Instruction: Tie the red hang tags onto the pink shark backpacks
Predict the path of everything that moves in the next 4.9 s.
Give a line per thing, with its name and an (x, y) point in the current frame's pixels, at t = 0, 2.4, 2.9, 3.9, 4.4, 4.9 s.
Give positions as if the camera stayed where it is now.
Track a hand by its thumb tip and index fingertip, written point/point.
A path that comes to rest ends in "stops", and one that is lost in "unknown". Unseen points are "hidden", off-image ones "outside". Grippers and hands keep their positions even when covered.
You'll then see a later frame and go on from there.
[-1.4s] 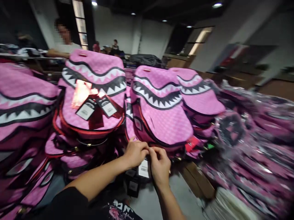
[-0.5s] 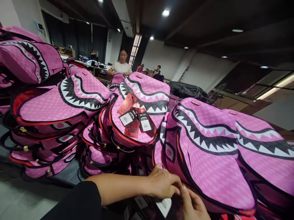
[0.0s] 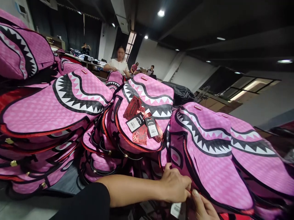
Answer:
bunch of red hang tags: (142, 123) (90, 94) (74, 111) (73, 111) (63, 110) (63, 110)
red hang tag with gold string: hidden hidden (43, 98) (46, 98) (47, 101) (15, 98)
left hand: (192, 195)/(188, 190) (68, 76)/(62, 62) (57, 80)/(55, 80) (63, 87)/(64, 86) (56, 84)/(50, 85) (7, 71)/(3, 74)
right hand: (191, 191)/(192, 194) (89, 68)/(86, 66) (61, 88)/(61, 83) (67, 89)/(69, 92) unknown

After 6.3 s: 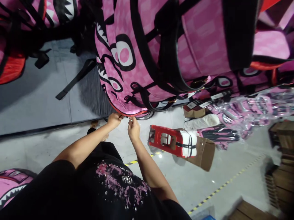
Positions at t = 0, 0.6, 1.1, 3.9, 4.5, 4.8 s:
red and black hang tag set: (123, 117) (115, 126) (121, 121) hidden hidden hidden
left hand: (123, 117)/(123, 119) (120, 125)/(121, 118) (122, 121)/(122, 121) unknown
right hand: (130, 121)/(128, 117) (132, 117)/(131, 118) (127, 119)/(125, 121) (125, 117)/(122, 119) (125, 120)/(124, 123) (123, 120)/(123, 123)

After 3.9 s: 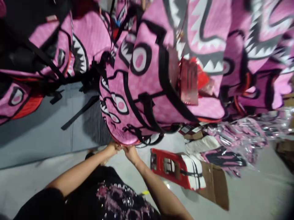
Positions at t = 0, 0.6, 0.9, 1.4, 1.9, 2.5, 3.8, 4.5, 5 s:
red and black hang tag set: (189, 81) (189, 81) (189, 81) (189, 81) (189, 81) (189, 81) (189, 81) (189, 81) (194, 124)
right hand: (124, 148)/(121, 149) (124, 151)/(123, 154) (122, 150)/(122, 154) (125, 152)/(125, 152) (127, 151)/(127, 151) (127, 150)/(128, 149) (129, 151)/(131, 151) (201, 150)/(195, 154) unknown

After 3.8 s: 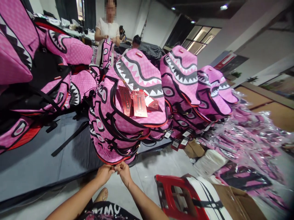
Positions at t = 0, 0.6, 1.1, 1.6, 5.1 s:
red and black hang tag set: (139, 104) (139, 104) (148, 130) (159, 164) (96, 165)
left hand: (113, 170)/(114, 171) (108, 160)/(106, 166) (127, 84)/(126, 87) (109, 122)/(113, 124) (109, 148)/(109, 152)
right hand: (115, 167)/(118, 167) (155, 147)/(154, 152) unknown

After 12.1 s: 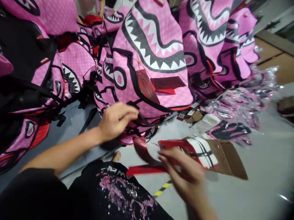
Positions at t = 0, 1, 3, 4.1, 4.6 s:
red and black hang tag set: (146, 158) (101, 131) hidden hidden hidden
left hand: (136, 114)/(137, 113) (118, 131)/(121, 131) (118, 120)/(120, 121) (118, 126)/(120, 128) (118, 124)/(120, 124)
right hand: (159, 152)/(155, 150) (130, 135)/(131, 131) (126, 123)/(127, 127) (120, 121)/(122, 124) (121, 120)/(121, 124)

